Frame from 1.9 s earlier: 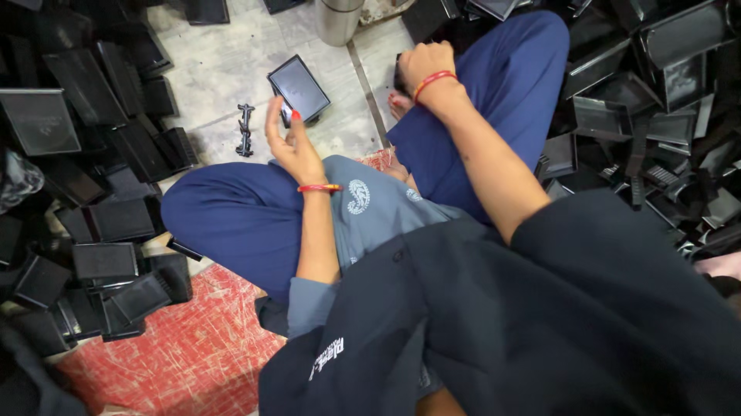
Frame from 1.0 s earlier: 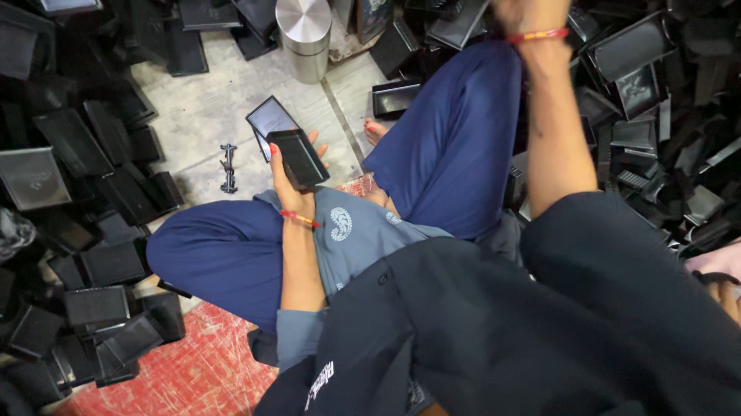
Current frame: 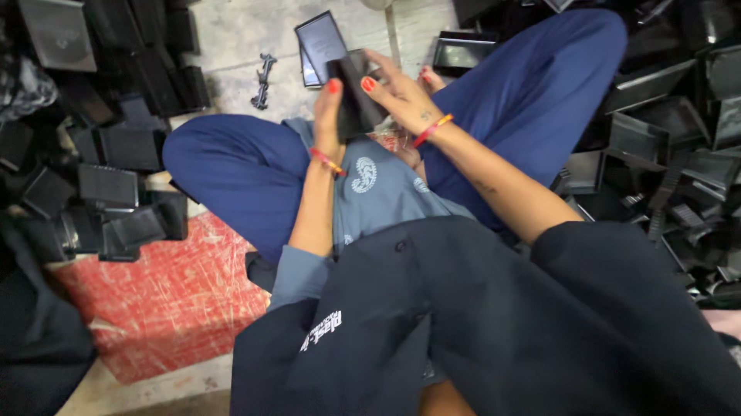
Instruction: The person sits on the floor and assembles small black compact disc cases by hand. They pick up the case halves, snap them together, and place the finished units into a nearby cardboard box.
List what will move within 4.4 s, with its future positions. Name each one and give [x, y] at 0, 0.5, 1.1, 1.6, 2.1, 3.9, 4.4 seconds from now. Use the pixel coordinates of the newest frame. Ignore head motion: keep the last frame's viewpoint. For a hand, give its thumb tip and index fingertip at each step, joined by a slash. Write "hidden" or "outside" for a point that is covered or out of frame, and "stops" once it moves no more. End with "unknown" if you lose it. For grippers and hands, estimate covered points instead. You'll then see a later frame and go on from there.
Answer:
black plastic case base: [347, 98] [348, 90] [387, 91] [376, 59] [345, 49] stops
black plastic case lid: [369, 88] [380, 81] [397, 83] hidden hidden hidden hidden
black plastic case base: [463, 53] [463, 53] [463, 53] [463, 53] hidden [383, 102] [365, 101]
left hand: [338, 84]/[351, 80] [332, 74]/[349, 60] [395, 107]/[385, 78] [374, 80]/[359, 60] [348, 78]/[326, 60] [363, 81]/[383, 58] [363, 82]/[377, 54]
right hand: [368, 93]/[368, 54] [375, 72]/[373, 39] [378, 71]/[393, 50] [387, 45]/[389, 39] [430, 45]/[447, 39] unknown

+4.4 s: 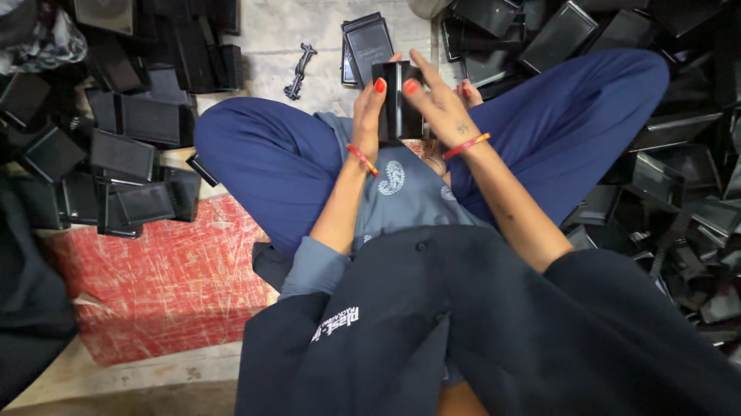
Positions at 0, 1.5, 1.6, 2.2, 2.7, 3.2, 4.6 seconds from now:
black plastic case base: [386, 102] [386, 97] [394, 96] [404, 84] [379, 54] [374, 43] [374, 43]
left hand: [381, 83]/[396, 59] [386, 80]/[389, 57] [393, 82]/[391, 59] [419, 98]/[400, 72] [383, 73]/[347, 45] [369, 70]/[334, 41] [392, 97]/[421, 82]
right hand: [410, 91]/[414, 53] [407, 86]/[408, 46] [402, 89]/[407, 50] [423, 83]/[438, 56] [393, 52]/[405, 28] [406, 66]/[419, 37] outside

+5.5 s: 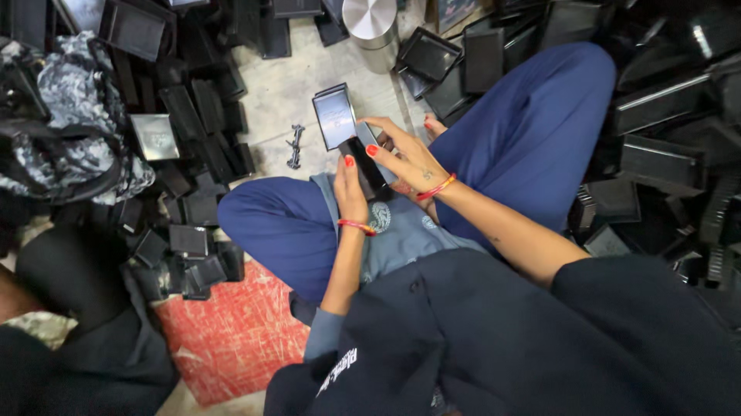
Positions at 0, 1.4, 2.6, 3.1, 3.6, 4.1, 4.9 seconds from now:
black plastic case base: [366, 169] [355, 154] [342, 155] [358, 157] [366, 162] [341, 125] [339, 109]
left hand: [348, 161]/[351, 149] [357, 161]/[350, 140] [332, 162]/[326, 137] [354, 162]/[340, 135] [368, 188]/[348, 163] [344, 143]/[325, 135] [349, 147]/[344, 135]
right hand: [374, 157]/[365, 120] [371, 151]/[365, 114] [382, 144]/[367, 109] [369, 158]/[355, 122] [377, 163]/[371, 136] [350, 118]/[359, 88] [427, 99]/[436, 84]

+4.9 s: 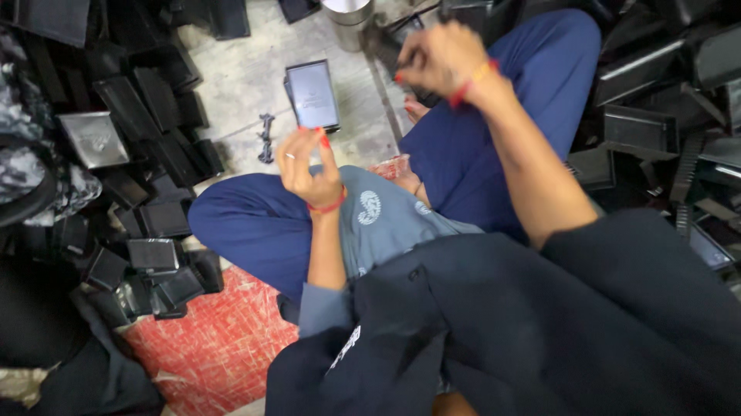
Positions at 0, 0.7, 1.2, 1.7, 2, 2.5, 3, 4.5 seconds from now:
black plastic case base: [391, 53] [343, 182] [341, 178] [341, 174] [344, 192] [339, 182] [353, 168] hidden
black plastic case lid: hidden hidden hidden outside [364, 154] [359, 166] [362, 166] hidden
left hand: [325, 136]/[318, 123] [317, 173]/[327, 145] [315, 169]/[330, 140] [315, 163]/[330, 133] [319, 172]/[340, 146] [321, 166]/[313, 137] [337, 158]/[324, 133] [297, 101]/[293, 87]

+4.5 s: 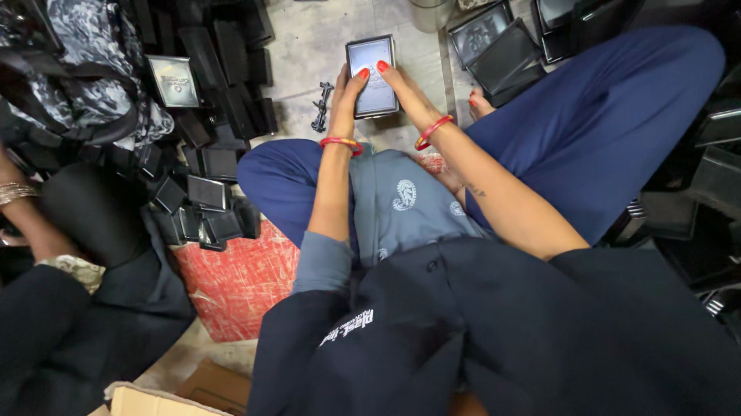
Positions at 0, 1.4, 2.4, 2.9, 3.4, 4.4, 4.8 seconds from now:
stack of black cases: [373, 79] [375, 112] [251, 161] outside hidden hidden hidden
black case half with logo: [478, 32] [478, 32] hidden hidden hidden [446, 75] [422, 83]
black plastic case half: [506, 60] [506, 60] [506, 60] [506, 60] [506, 60] [506, 60] [462, 75]
left hand: [361, 73]/[362, 55] [380, 129]/[332, 81] [238, 252]/[240, 164] outside [89, 379]/[69, 391] [454, 85]/[455, 43] [438, 99]/[424, 72]
right hand: [386, 68]/[384, 61] [383, 119]/[366, 64] [378, 166]/[331, 62] [439, 102]/[437, 75] [392, 219]/[381, 200] unknown

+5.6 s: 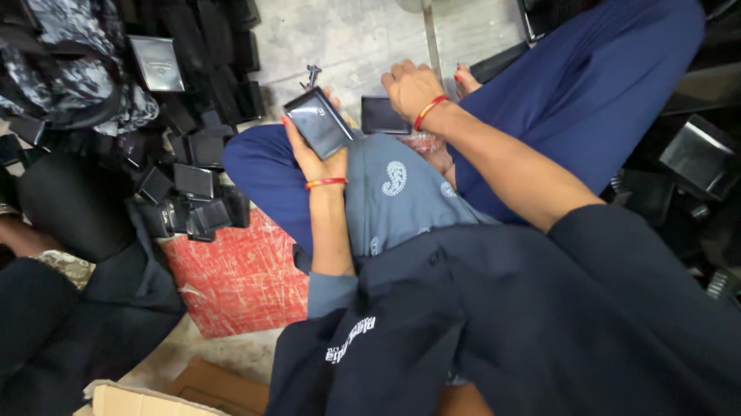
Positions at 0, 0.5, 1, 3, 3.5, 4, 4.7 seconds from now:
black case half with logo: [318, 122] [350, 106] [366, 99] [370, 64] stops
black plastic case half: [384, 114] [387, 106] [375, 97] hidden hidden hidden hidden
black plastic case half: hidden hidden hidden hidden [522, 42] [384, 79] [305, 130]
black case half with logo: hidden hidden hidden hidden hidden [429, 124] [389, 166]
left hand: [285, 118]/[313, 93] [319, 93]/[341, 72] [347, 87]/[352, 66] [376, 73]/[346, 51] [377, 75]/[358, 53] [393, 96]/[384, 68] [292, 130]/[303, 108]
right hand: [390, 97]/[392, 81] [372, 86]/[380, 76] [366, 85]/[357, 60] unknown

